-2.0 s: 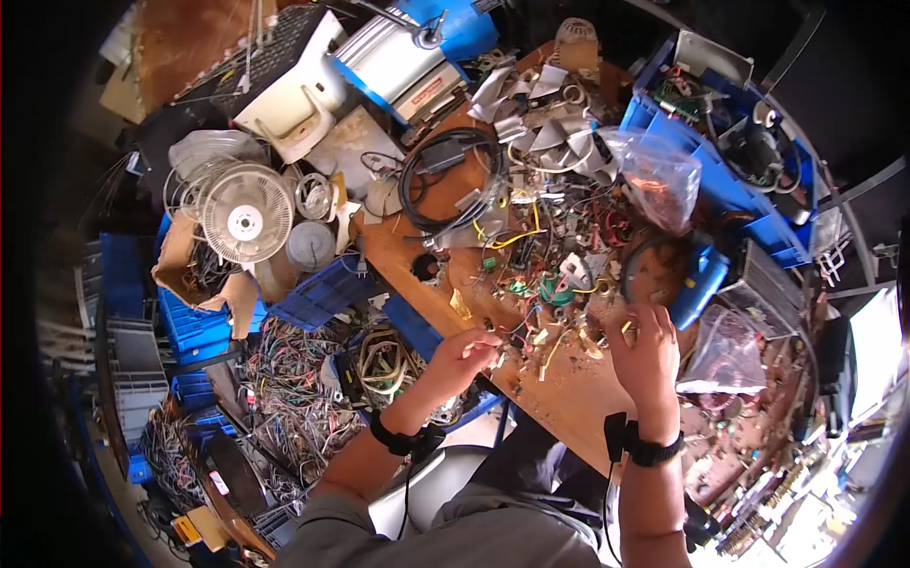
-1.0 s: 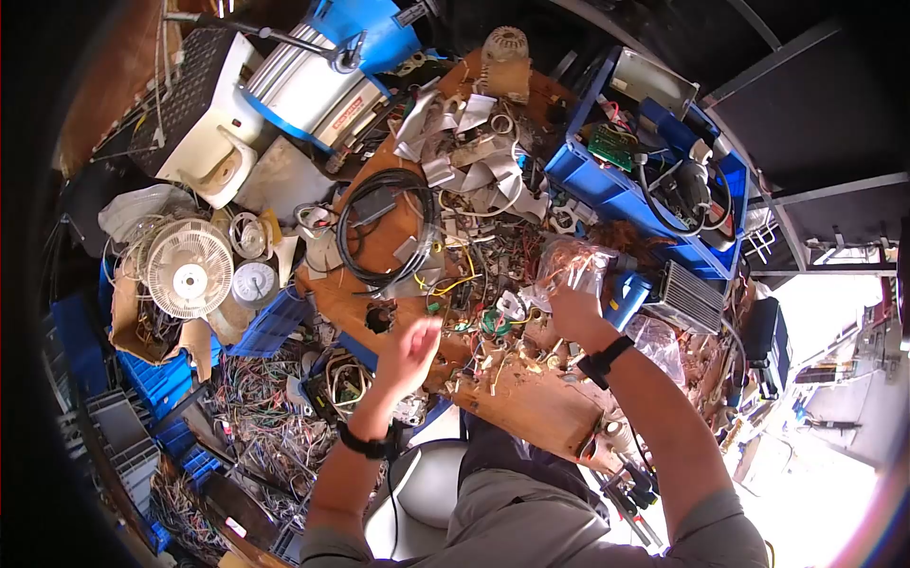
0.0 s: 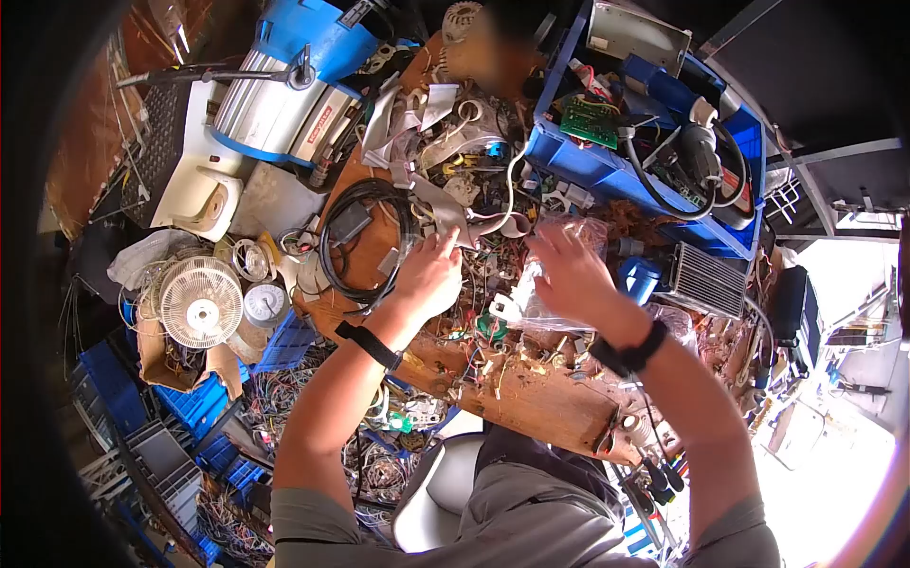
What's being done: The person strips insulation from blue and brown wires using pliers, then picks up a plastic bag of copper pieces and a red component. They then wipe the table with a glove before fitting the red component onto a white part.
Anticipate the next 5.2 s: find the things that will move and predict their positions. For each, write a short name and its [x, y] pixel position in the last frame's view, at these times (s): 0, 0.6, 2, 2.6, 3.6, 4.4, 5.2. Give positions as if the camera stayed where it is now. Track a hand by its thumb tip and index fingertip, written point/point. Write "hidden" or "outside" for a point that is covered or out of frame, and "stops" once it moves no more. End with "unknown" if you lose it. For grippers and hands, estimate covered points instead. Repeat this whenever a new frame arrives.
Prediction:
clear plastic bag of copper pieces: [569, 263] [569, 263] [569, 263] [569, 263] [593, 273] [699, 286] [687, 340]
red round component: [534, 274] [534, 274] [534, 274] [534, 274] [534, 274] [534, 274] [552, 286]
blue industrial plug with black cable: [638, 281] [638, 281] [638, 281] [632, 288] [640, 316] [636, 325] [636, 325]
small crumpled clear plastic bag: hidden hidden [432, 199] [460, 204] stops
left hand: [452, 272]/[453, 249] [456, 296]/[459, 241] [471, 290]/[473, 255] [471, 298]/[469, 234] [562, 307]/[560, 298] [455, 345]/[456, 327] [539, 290]/[553, 265]
right hand: [539, 277]/[532, 241] [506, 209]/[504, 194] [435, 265]/[417, 242] [621, 307]/[648, 291] [613, 346]/[653, 307] [747, 310]/[750, 296] [722, 360]/[727, 351]

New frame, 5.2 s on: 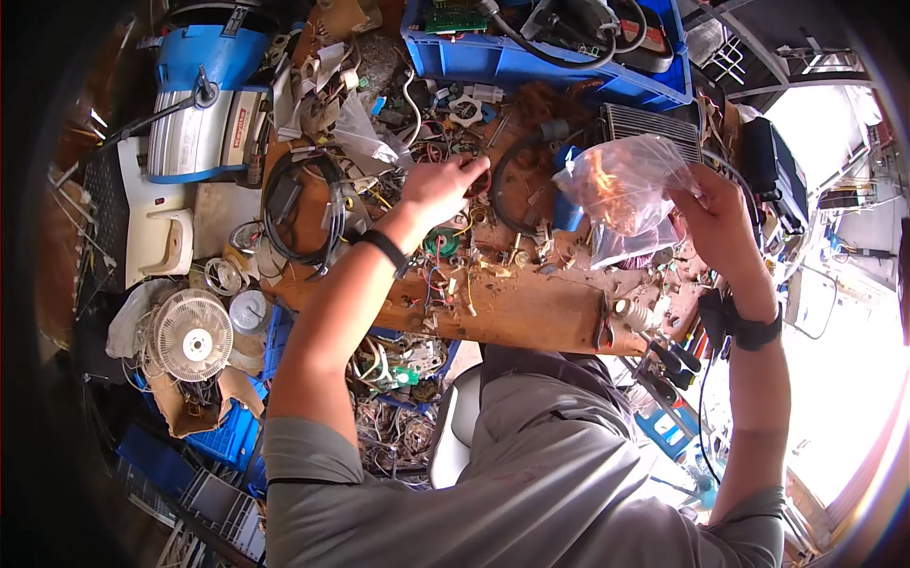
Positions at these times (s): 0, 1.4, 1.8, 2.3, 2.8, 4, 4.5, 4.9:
clear plastic bag of copper pieces: [623, 182] [547, 97] [513, 132] [513, 132] [513, 132] [489, 108] [495, 111] [495, 111]
red round component: [478, 180] [425, 255] [413, 291] [412, 307] [441, 295] [453, 308] [499, 302] [513, 311]
white plastic ring part: [465, 108] [465, 108] [463, 112] [450, 189] [453, 287] [449, 304] [488, 300] [493, 310]
blue industrial plug with black cable: [567, 192] [567, 192] [567, 192] [567, 192] [567, 192] [567, 192] [567, 192] [579, 174]
clear plastic bag of reddish wire: [633, 241] [633, 241] [633, 241] [633, 241] [633, 241] [633, 241] [626, 218] [635, 218]
left hand: [468, 189]/[474, 162] [432, 272]/[430, 235] [415, 304]/[418, 275] [413, 313]/[418, 285] [432, 295]/[442, 261] [436, 299]/[438, 278] [480, 292]/[480, 274] [486, 305]/[488, 279]
right hand: [672, 192]/[675, 183] [586, 122]/[576, 94] [477, 160]/[479, 146] [459, 182]/[460, 170] [464, 302]/[460, 284] [490, 225]/[481, 204] [617, 213]/[633, 202] [561, 200]/[588, 199]

